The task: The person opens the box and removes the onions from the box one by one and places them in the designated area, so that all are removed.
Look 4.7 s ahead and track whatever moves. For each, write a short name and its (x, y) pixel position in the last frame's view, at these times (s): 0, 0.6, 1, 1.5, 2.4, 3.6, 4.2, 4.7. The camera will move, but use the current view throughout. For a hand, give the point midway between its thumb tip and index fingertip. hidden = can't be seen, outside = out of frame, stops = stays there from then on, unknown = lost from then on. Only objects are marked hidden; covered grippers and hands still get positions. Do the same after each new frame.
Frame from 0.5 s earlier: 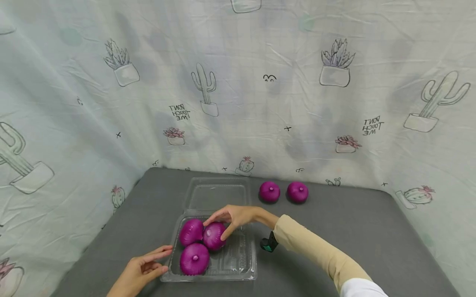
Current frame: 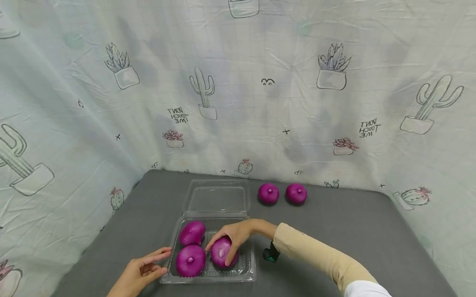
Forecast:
purple onion: (224, 252) (230, 241) (233, 238) (235, 237) (264, 246) (330, 262) (337, 230) (336, 204)
right hand: (213, 259) (223, 246) (227, 242) (229, 239) (254, 242) (326, 268) (332, 231) (334, 206)

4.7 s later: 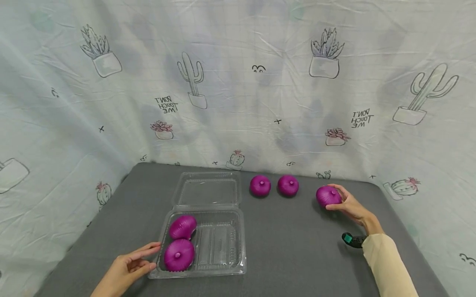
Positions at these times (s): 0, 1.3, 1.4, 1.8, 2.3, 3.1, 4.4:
purple onion: (328, 196) (323, 188) stops
right hand: (326, 198) (323, 187) (323, 187) (323, 187) (333, 186) (326, 197) (246, 250)

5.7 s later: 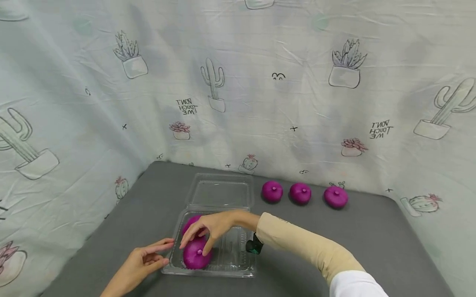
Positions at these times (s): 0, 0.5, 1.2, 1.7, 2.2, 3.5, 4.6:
purple onion: (197, 253) (232, 254) (233, 241) (243, 227) (266, 253) (287, 260) (277, 225)
left hand: (168, 253) (168, 255) (167, 255) (167, 255) (159, 255) (161, 265) (161, 271)
right hand: (190, 255) (219, 268) (222, 244) (233, 229) (255, 257) (278, 266) (267, 227)

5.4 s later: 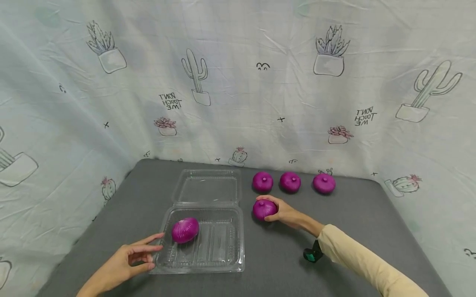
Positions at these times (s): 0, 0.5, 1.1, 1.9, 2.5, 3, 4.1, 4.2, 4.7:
right hand: (258, 211) (261, 215) (263, 216) (279, 207) (277, 210) (245, 230) (192, 221) (188, 219) (175, 226)

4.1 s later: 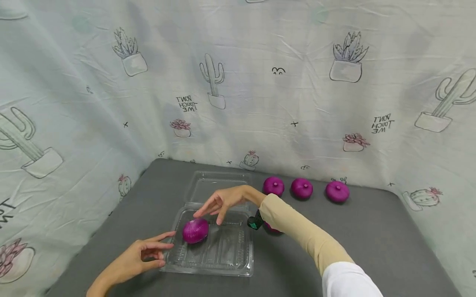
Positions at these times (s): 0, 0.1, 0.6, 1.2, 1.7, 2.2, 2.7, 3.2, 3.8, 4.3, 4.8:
purple onion: (196, 231) (196, 231) (196, 231) (197, 234) (202, 222) (230, 219) (263, 230) (299, 241) (328, 253) (329, 259) (330, 264)
right hand: (204, 222) (200, 219) (186, 225) (192, 239) (191, 230) (218, 226) (254, 237) (293, 245) (325, 255) (323, 260) (324, 267)

